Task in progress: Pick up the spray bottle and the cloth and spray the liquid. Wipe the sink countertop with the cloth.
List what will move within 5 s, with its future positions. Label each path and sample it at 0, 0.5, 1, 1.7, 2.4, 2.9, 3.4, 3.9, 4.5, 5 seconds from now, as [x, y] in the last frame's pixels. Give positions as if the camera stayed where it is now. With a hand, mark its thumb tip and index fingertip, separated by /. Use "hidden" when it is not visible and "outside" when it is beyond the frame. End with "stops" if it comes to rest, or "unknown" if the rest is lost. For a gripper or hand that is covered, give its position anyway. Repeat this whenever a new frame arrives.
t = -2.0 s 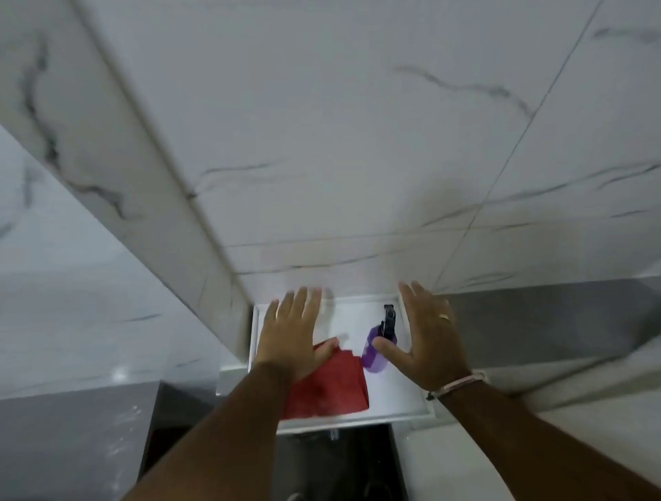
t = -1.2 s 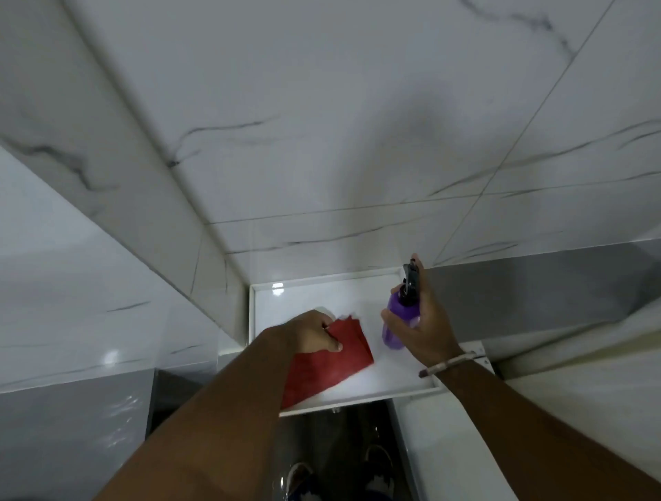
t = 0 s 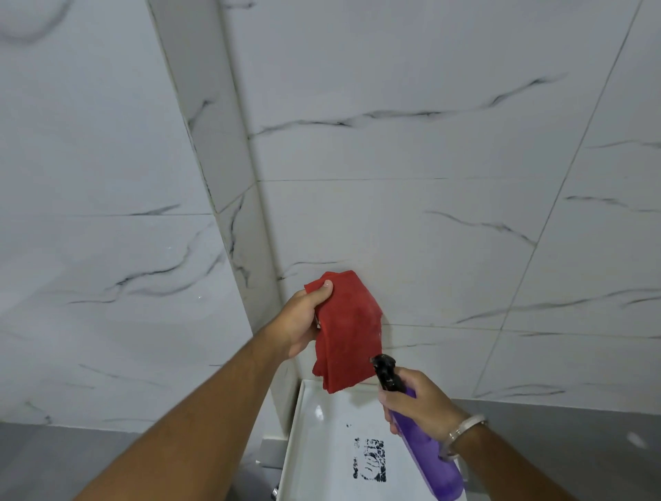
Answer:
red cloth: [347, 331] [350, 332] [352, 332] [330, 376] [171, 457] [111, 486] [131, 463] [133, 480] [115, 489] [133, 464]
purple spray bottle: [421, 439] [423, 432] [430, 432] [400, 414] [406, 427] [406, 427] hidden hidden hidden hidden
left hand: [332, 282]/[344, 291] [332, 281]/[342, 289] [328, 283]/[338, 288] [297, 331]/[306, 331] [181, 401]/[199, 392] [90, 485]/[101, 463] [54, 486]/[65, 469] [31, 485]/[33, 480] [27, 481]/[33, 480] [30, 480]/[31, 477]
right hand: [379, 392]/[380, 392] [380, 379]/[380, 377] [383, 389]/[386, 389] [389, 391]/[392, 391] [351, 476]/[387, 458] [175, 479]/[182, 466] [173, 493]/[173, 472] [152, 486]/[138, 457] [129, 500]/[120, 472] [139, 495]/[129, 467]

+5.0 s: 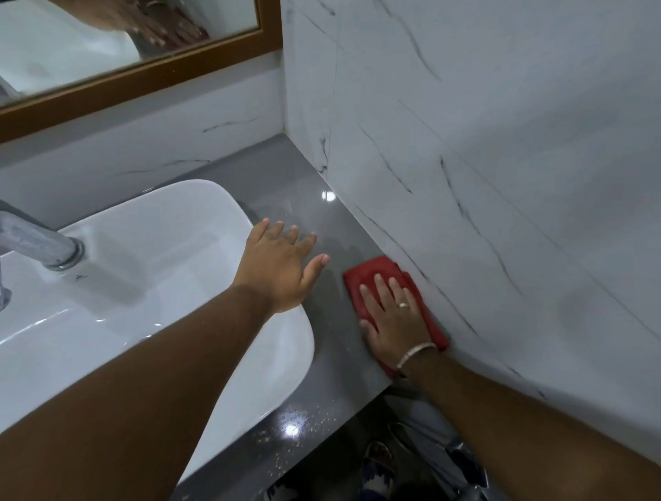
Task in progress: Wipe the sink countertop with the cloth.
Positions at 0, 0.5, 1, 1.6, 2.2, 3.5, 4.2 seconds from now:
red cloth: [384, 300] [388, 305] [390, 326] [395, 339] [336, 383] outside outside
left hand: [325, 252]/[312, 232] [320, 253]/[312, 233] [319, 286]/[296, 233] outside outside outside outside
right hand: [365, 320]/[368, 285] [368, 318]/[369, 284] [372, 334]/[372, 300] [374, 360]/[378, 326] [319, 414]/[305, 377] outside outside

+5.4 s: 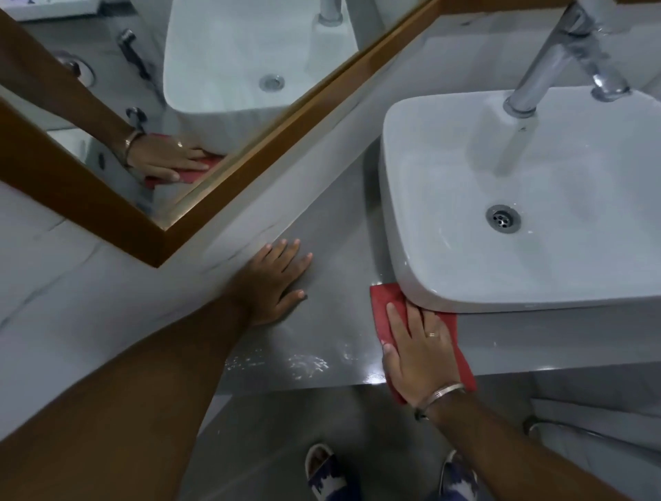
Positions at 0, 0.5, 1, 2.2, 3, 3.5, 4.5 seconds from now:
red cloth: [415, 336] [383, 333] [350, 355] [372, 332] [295, 344] [216, 350] [223, 355]
left hand: [301, 293]/[303, 258] [298, 284]/[305, 256] [297, 284]/[306, 254] [298, 288]/[306, 258] [15, 324]/outside [16, 329]/outside [1, 326]/outside
right hand: [388, 341]/[395, 304] [373, 364]/[349, 332] [363, 403]/[326, 373] [349, 361]/[347, 318] [291, 370]/[271, 342] [178, 377]/[196, 334] [176, 389]/[200, 343]

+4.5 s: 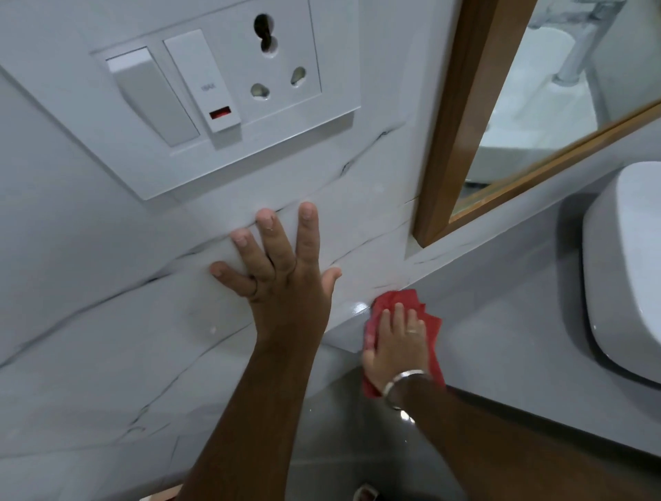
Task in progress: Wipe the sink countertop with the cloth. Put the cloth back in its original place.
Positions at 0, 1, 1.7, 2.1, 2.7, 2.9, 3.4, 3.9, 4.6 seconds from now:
red cloth: [401, 336] [386, 355] [505, 325] [471, 356] [473, 353] [490, 361] outside outside hidden
left hand: [343, 254]/[290, 202] [341, 256]/[290, 206] [342, 259]/[284, 205] [340, 272]/[293, 214] [444, 369]/[449, 358] [451, 353]/[454, 345] [654, 477]/[646, 463] outside outside
right hand: [361, 347]/[380, 320] [410, 379]/[382, 346] [513, 335]/[474, 306] [478, 396]/[441, 357] [513, 373]/[503, 363] [518, 369]/[515, 361] outside unknown

